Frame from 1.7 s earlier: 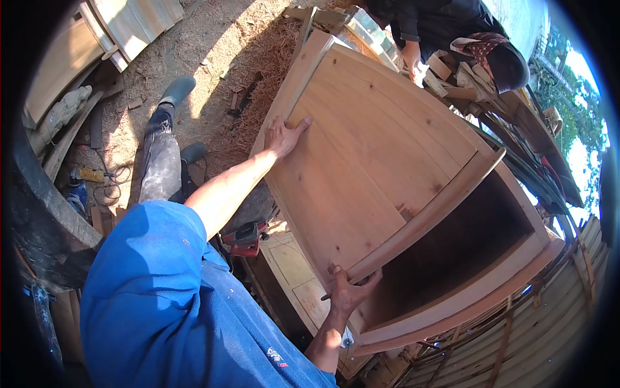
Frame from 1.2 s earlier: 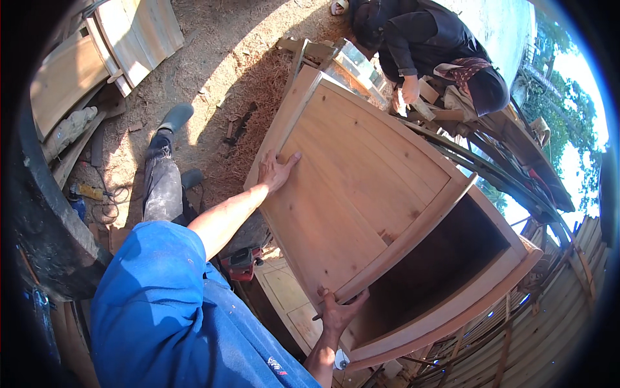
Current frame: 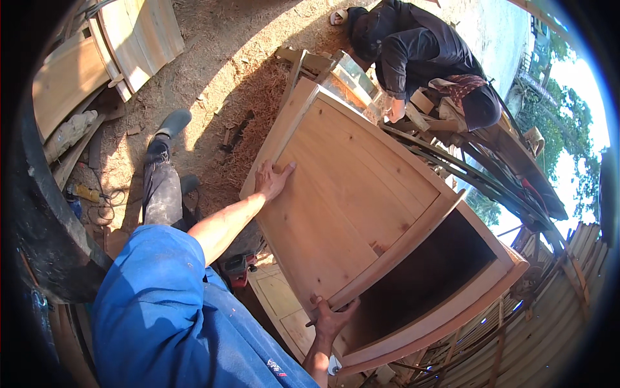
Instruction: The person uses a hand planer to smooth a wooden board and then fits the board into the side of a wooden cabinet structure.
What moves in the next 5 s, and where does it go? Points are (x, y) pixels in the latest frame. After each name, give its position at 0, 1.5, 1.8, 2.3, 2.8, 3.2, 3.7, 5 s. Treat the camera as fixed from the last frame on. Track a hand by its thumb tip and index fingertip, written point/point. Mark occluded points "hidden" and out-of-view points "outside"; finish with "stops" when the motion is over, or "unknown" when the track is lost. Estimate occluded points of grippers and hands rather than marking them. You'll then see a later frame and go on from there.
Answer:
wooden board panel: (341, 199) (349, 206) (343, 202) (342, 196) (334, 203) (279, 182) (187, 199) (262, 289)
left hand: (295, 166)/(273, 166) (296, 162)/(274, 164) (295, 164)/(273, 166) (295, 166)/(274, 168) (268, 151)/(263, 164) (220, 148)/(227, 157) (164, 150)/(182, 141) (310, 249)/(295, 249)
right hand: (321, 299)/(349, 290) (326, 297)/(356, 291) (324, 301)/(353, 294) (323, 300)/(354, 293) (322, 299)/(351, 285) (303, 298)/(345, 299) (233, 304)/(250, 296) (230, 312)/(239, 310)

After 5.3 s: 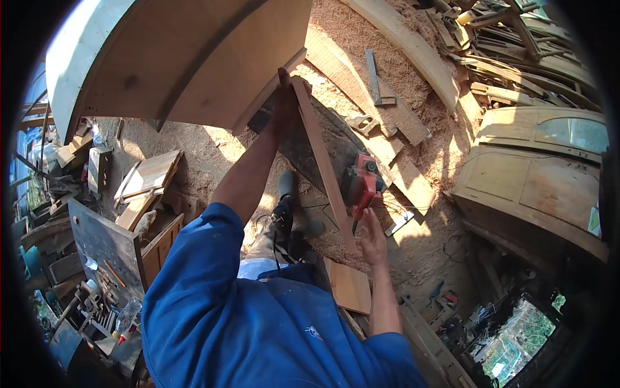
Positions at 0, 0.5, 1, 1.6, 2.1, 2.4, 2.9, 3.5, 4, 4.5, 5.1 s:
wooden board panel: (323, 163) (333, 163) (337, 157) (338, 153) (338, 154) (338, 153) (340, 151) (337, 144) (326, 155) (323, 166) (332, 174)
red electric hand planer: (361, 186) (367, 193) (401, 281) (380, 276) (378, 265) (376, 260) (370, 250) (359, 217) (347, 179) (339, 145) (326, 107)
left hand: (282, 67)/(309, 93) (291, 58)/(316, 81) (308, 58)/(318, 61) (302, 57)/(305, 62) (311, 63)/(307, 59) (313, 66)/(306, 58) (313, 71)/(302, 57) (318, 73)/(308, 59) (307, 67)/(321, 76) (305, 69)/(317, 72) (316, 75)/(319, 74)
right hand: (362, 233)/(369, 209) (366, 195)/(369, 197) (407, 304)/(416, 293) (393, 313)/(413, 284) (395, 300)/(412, 275) (394, 297)/(413, 272) (392, 289)/(413, 261) (390, 251)/(410, 224) (383, 200)/(402, 177) (372, 148)/(390, 133) (345, 77)/(368, 77)

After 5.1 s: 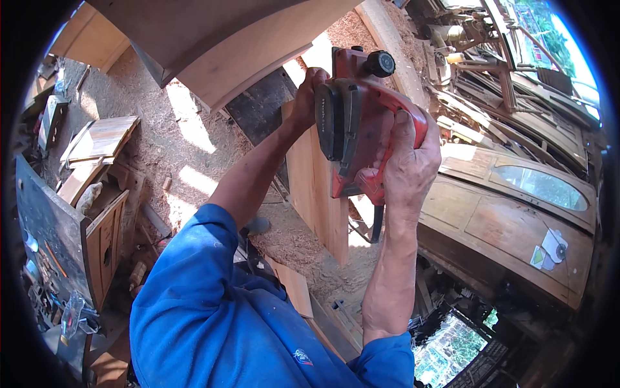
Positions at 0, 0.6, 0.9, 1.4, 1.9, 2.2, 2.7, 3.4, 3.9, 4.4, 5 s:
wooden board panel: (314, 182) (316, 181) (313, 185) (301, 181) (305, 186) (312, 183) (304, 239) (120, 160) (111, 65) (151, 23) (138, 19)
red electric hand planer: (360, 124) (389, 87) (367, 180) (324, 187) (327, 190) (331, 181) stops
left hand: (327, 79)/(326, 78) (309, 82)/(318, 90) (297, 80)/(313, 107) (282, 73)/(295, 102) (295, 77)/(304, 104) (305, 75)/(313, 92) (229, 121)/(246, 113) (145, 170)/(116, 149) (87, 59)/(105, 56) (162, 42)/(167, 42) (160, 61)/(162, 61)
right hand: (404, 109)/(406, 109) (436, 77)/(429, 85) (389, 170)/(383, 180) (328, 194)/(331, 198) (314, 215)/(330, 211) (293, 229)/(308, 222) (335, 299)/(347, 291) (167, 202)/(183, 196) (107, 64)/(119, 52) (163, 17)/(167, 20) (122, 32)/(136, 15)

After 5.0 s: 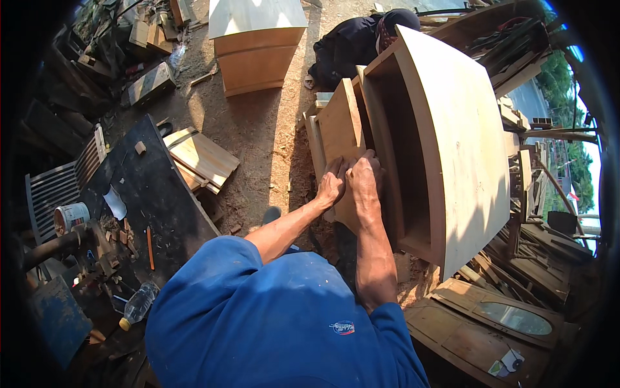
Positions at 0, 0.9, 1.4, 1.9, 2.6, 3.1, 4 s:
wooden board panel: (341, 141) (340, 144) (344, 147) (347, 159) (358, 167) (366, 168) (368, 166)
left hand: (333, 179)/(330, 175) (351, 179)/(346, 165) (359, 186)/(347, 164) (358, 171)/(346, 156) (334, 177)/(328, 181) (332, 212)/(337, 220) (333, 219)/(337, 219)
right hand: (344, 159)/(358, 156) (350, 154)/(365, 147) (352, 158)/(374, 144) (372, 166)/(398, 143) (379, 168)/(395, 146) stops

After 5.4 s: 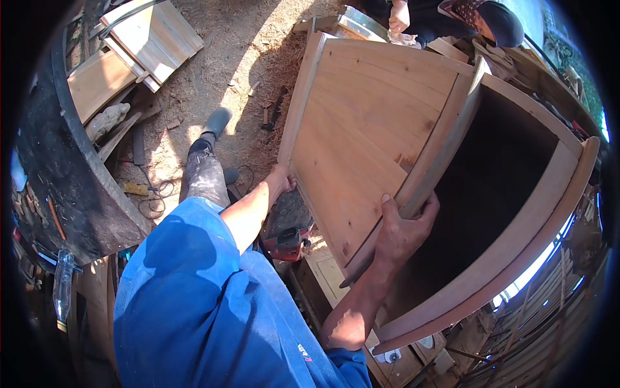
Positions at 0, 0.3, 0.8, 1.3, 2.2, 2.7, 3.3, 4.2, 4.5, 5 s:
left hand: (284, 170)/(290, 171) (293, 162)/(294, 170) (296, 140)/(287, 141) (303, 131)/(297, 138) (309, 114)/(302, 122) (310, 110)/(305, 119) (307, 106)/(305, 119) stops

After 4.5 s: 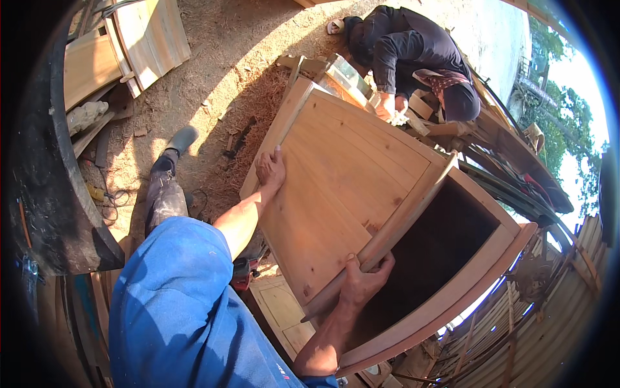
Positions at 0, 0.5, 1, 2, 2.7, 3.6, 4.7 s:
wooden board panel: (337, 189) (338, 190) (339, 189) (342, 207) (342, 204) (352, 192) (346, 188)

